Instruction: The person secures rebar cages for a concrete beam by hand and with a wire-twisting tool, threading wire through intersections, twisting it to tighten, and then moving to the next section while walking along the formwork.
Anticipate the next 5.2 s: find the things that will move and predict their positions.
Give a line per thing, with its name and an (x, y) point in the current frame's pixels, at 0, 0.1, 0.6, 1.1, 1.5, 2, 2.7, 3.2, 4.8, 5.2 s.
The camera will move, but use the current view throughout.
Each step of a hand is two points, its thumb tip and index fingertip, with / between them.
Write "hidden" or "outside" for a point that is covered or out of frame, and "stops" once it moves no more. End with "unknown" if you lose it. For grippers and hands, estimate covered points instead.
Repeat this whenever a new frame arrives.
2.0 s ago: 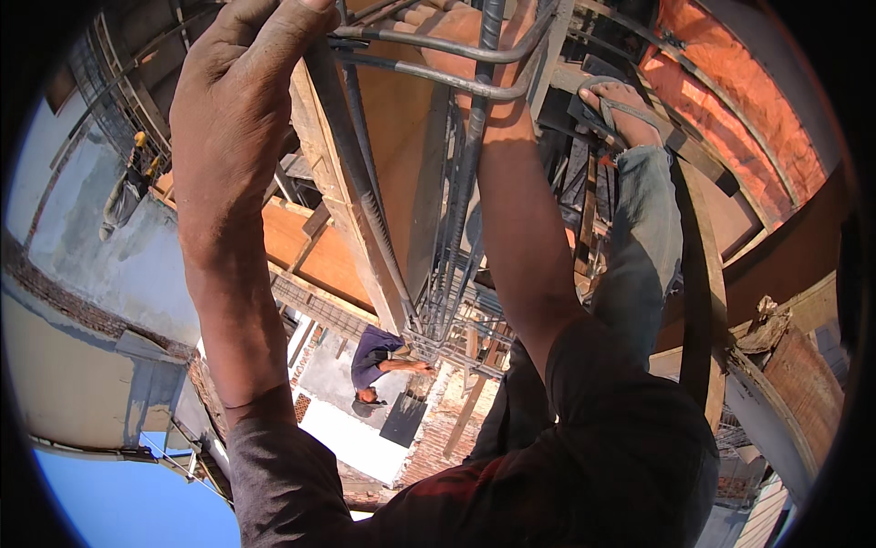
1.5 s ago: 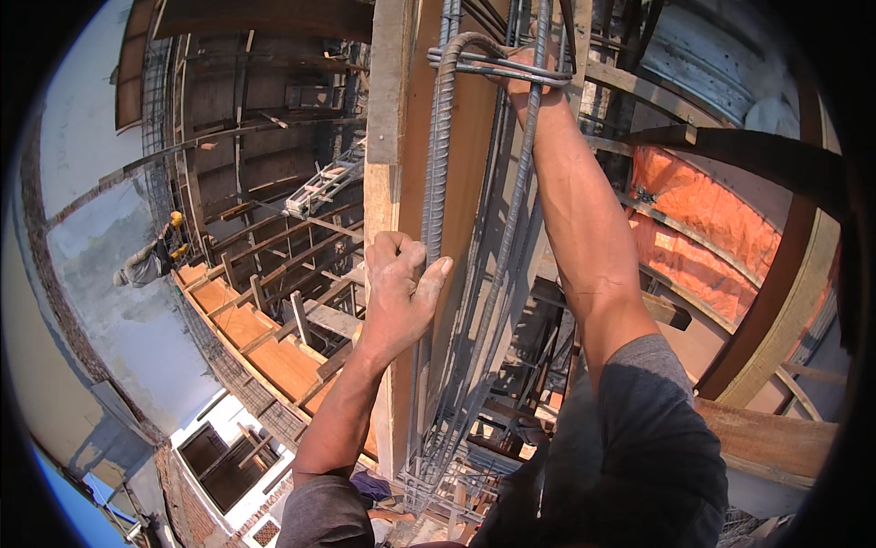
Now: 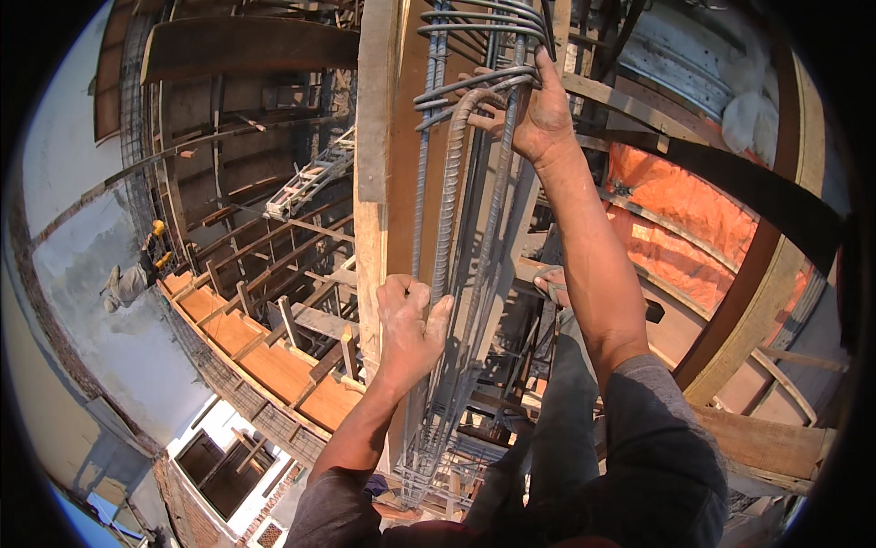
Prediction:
bunch of steel rebar stirrups: (476, 90) (474, 94) (472, 95) (465, 56) (451, 59) (457, 116) (458, 263) (439, 319) (420, 460) (420, 460)
left hand: (445, 303)/(431, 300) (442, 298)/(429, 296) (448, 285)/(443, 296) (451, 296)/(446, 303) (453, 251)/(442, 257) (464, 305)/(455, 298) (462, 366)/(438, 356) (513, 486)/(498, 480) (434, 478)/(426, 481) (435, 480)/(426, 483)
right hand: (539, 51)/(484, 62) (538, 51)/(484, 76) (534, 84)/(504, 60) (518, 24)/(516, 13) (475, 46)/(460, 27) (479, 131)/(485, 112) (443, 307)/(463, 285) (441, 335)/(464, 323) (399, 408)/(378, 397) (397, 413)/(378, 397)

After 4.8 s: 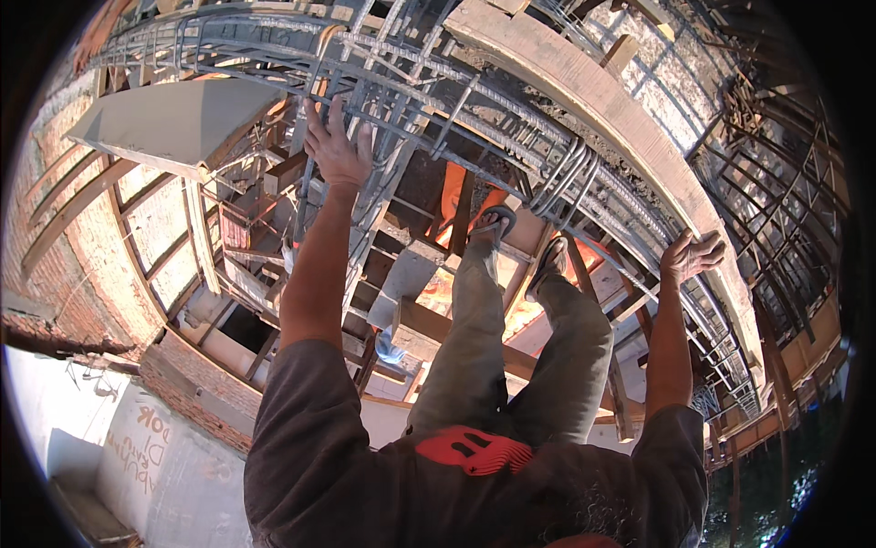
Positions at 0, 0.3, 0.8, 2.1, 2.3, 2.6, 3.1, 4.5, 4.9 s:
bunch of steel rebar stirrups: (567, 184) (567, 184) (567, 184) (567, 184) (567, 184) (567, 184) (567, 184) (548, 139) (545, 136)
left hand: (370, 123)/(336, 97) (373, 131)/(337, 100) (374, 130)/(336, 100) (367, 104)/(333, 78) (374, 97)/(339, 71) (373, 95)/(340, 69) (370, 96)/(337, 71) (606, 124)/(602, 105) (586, 121)/(600, 105)
right hand: (686, 226)/(720, 234) (690, 232)/(721, 239) (691, 235)/(722, 242) (700, 210)/(731, 220) (690, 207)/(727, 214) (547, 189)/(591, 130) (559, 186)/(605, 141) (591, 174)/(591, 173) (600, 171)/(620, 165)

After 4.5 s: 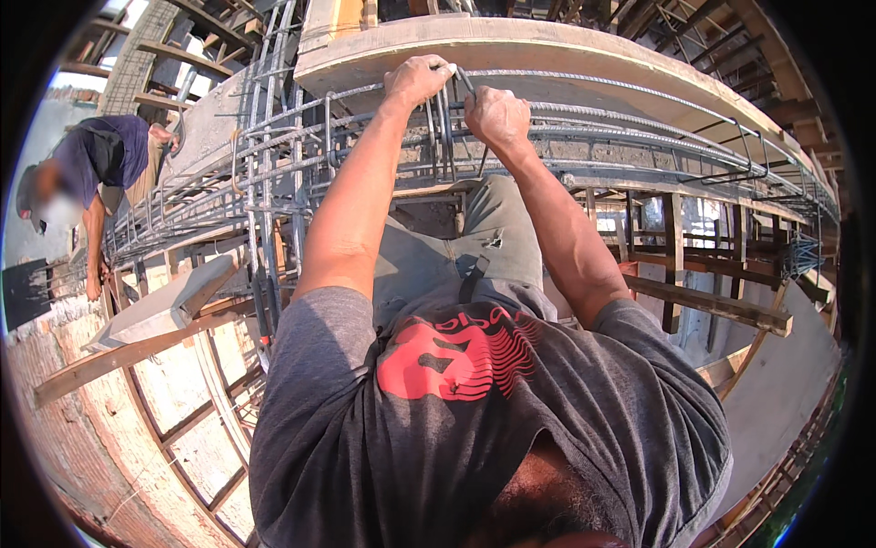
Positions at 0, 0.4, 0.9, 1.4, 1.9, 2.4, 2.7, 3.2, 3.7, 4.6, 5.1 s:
pliers with orange and black handles: hidden (268, 343) (268, 343) (268, 343) (268, 343) (269, 340) (273, 326) (253, 321) (506, 202) (490, 178) (479, 138)
rectangular steel stirrup: (475, 121) (473, 118) (474, 122) (495, 116) (495, 116) (495, 116) (495, 116) (495, 116) (495, 116) (504, 117) (504, 113)
left hand: (452, 67)/(445, 66) (440, 78)/(442, 66) (443, 84)/(439, 70) (443, 85)/(443, 68) (457, 80)/(438, 56) (277, 332)/(256, 330) (294, 349)/(263, 345) (267, 363)/(254, 352) (286, 342)/(258, 346) stops
right hand: (473, 98)/(480, 105) (468, 82)/(481, 70) (466, 77)/(471, 67) (449, 120)/(459, 83) (477, 232)/(502, 189) (450, 233)/(451, 224) (285, 315)/(258, 317) (308, 314)/(279, 294) (501, 234)/(499, 223) (482, 204)/(485, 193) (477, 155)/(484, 158)

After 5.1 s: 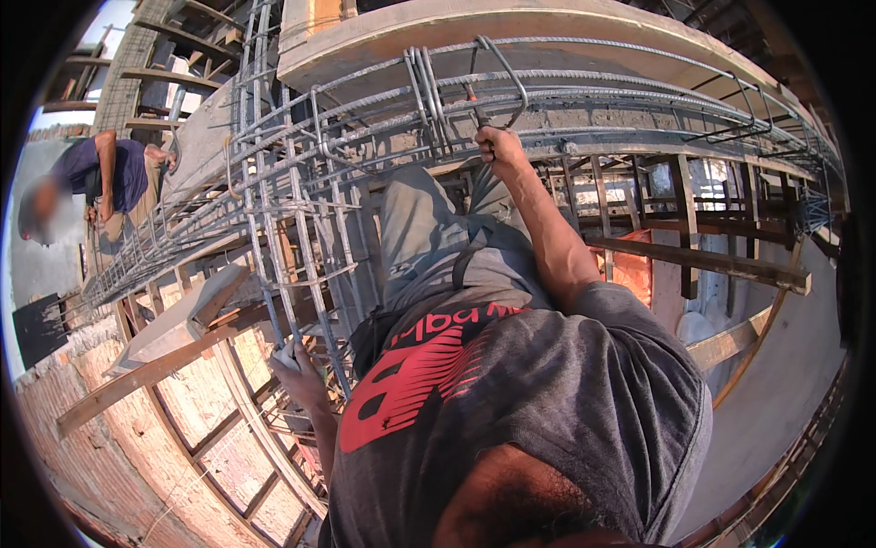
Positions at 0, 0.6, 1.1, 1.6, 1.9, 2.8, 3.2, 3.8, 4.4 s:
pliers with orange and black handles: (478, 114) (486, 166) (496, 164) (458, 137) (451, 135) (553, 90) (513, 92) (537, 146) (486, 169)
rectangular steel stirrup: (500, 85) (582, 88) stops
rectangular steel stirrup: hidden hidden (450, 95) (464, 111) (452, 100) (571, 79) (662, 97) stops
left hand: (298, 345)/(278, 349) (294, 347)/(273, 349) (347, 171)/(318, 132) (454, 110)/(449, 31) (441, 111)/(403, 46) (414, 81)/(401, 56) (414, 81)/(401, 61) (433, 100)/(417, 55) (447, 111)/(430, 37)
right hand: (479, 132)/(486, 135) (496, 212)/(495, 202) (516, 205)/(512, 195) (453, 168)/(454, 158) (439, 153)/(439, 143) (533, 118)/(538, 122) (524, 126)/(531, 128) (541, 188)/(538, 180) (513, 209)/(506, 195)

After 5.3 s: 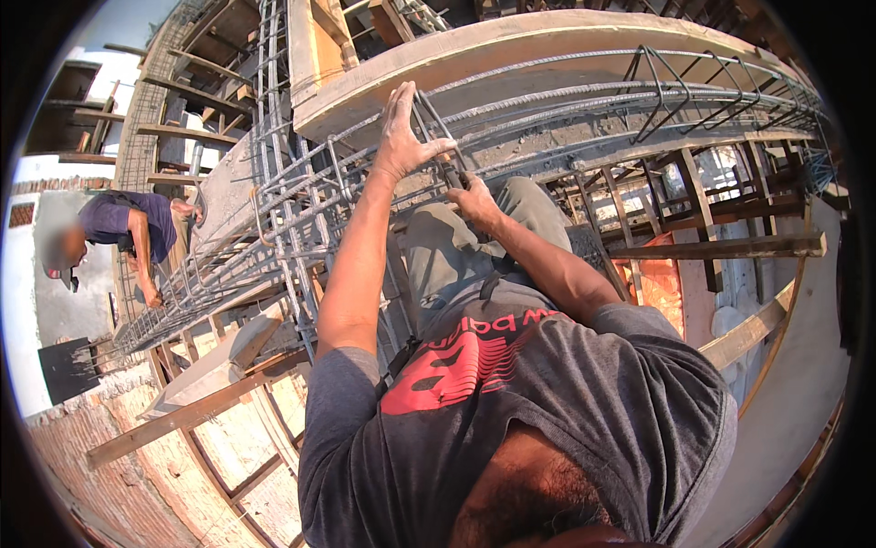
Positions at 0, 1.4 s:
left hand: (449, 142)/(409, 82) (423, 112)/(409, 93)
right hand: (448, 192)/(449, 184) (460, 208)/(472, 195)

